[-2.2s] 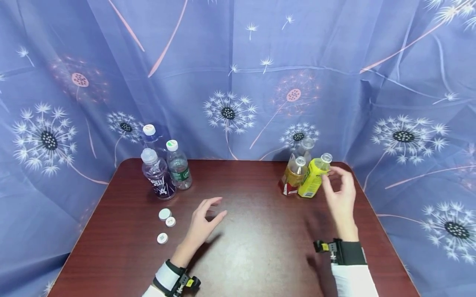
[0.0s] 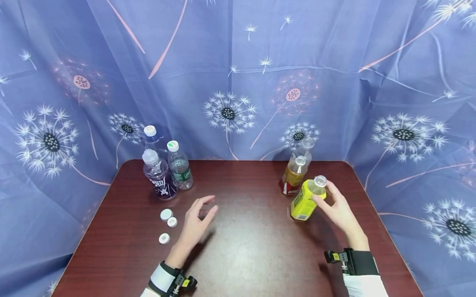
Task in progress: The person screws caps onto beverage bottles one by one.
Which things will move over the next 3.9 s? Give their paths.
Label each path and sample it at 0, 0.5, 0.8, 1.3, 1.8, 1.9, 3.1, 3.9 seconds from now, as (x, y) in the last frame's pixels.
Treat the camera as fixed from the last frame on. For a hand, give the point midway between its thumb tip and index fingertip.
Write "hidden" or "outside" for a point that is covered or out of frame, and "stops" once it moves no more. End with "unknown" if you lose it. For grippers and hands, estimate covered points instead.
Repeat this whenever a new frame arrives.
yellow-labeled bottle: (308, 199) (292, 202) (277, 201) (260, 200) (250, 200) (248, 201) (243, 201) (243, 201)
left hand: (218, 202) (217, 203) (217, 204) (217, 204) (216, 205) (216, 205) (218, 216) (178, 219)
right hand: (318, 189) (300, 193) (284, 191) (265, 191) (254, 192) (252, 192) (248, 193) (248, 192)

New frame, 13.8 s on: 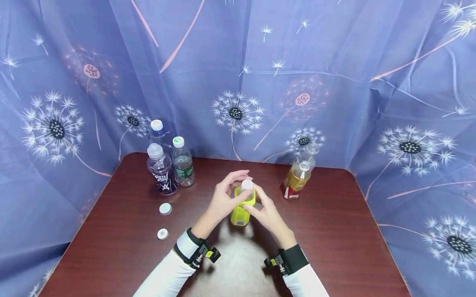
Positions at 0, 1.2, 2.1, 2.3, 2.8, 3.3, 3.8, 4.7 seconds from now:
yellow-labeled bottle: (242, 204) (243, 205) (243, 204) (243, 204) (243, 204) (243, 204) (244, 204) (229, 196)
small white bottle cap: (247, 185) (248, 185) (248, 185) (248, 185) (247, 184) (248, 185) (247, 185) (230, 177)
left hand: (252, 182) (250, 181) (251, 182) (250, 182) (249, 184) (244, 189) (246, 201) (230, 194)
right hand: (248, 195) (248, 195) (248, 195) (248, 195) (249, 194) (249, 195) (249, 195) (257, 197)

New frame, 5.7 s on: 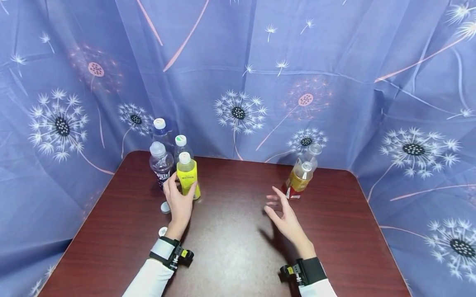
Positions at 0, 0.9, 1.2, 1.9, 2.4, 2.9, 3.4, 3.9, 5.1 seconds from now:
bottle with gold and red label: (299, 180) (299, 180) (299, 180) (299, 181) (297, 184) (286, 191) (268, 199) (255, 204) (247, 205)
left hand: (189, 178) (185, 184) (197, 188) (219, 200) (218, 200) (217, 200) (216, 201) (217, 202) (221, 216)
right hand: (271, 199) (280, 201) (297, 191) (306, 175) (302, 179) (293, 186) (273, 194) (259, 198) (251, 199)

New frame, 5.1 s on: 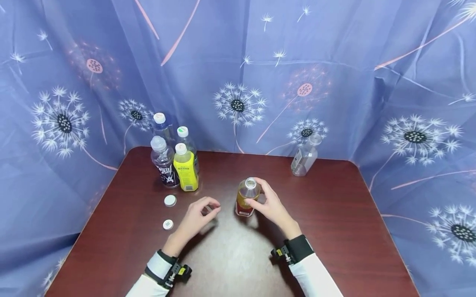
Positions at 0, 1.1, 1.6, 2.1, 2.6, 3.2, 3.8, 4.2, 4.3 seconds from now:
small white bottle cap: (168, 224) (169, 224) (169, 223) (182, 213) (230, 189) (251, 180) stops
left hand: (222, 209) (176, 225) (173, 225) (187, 215) (234, 190) (254, 181) stops

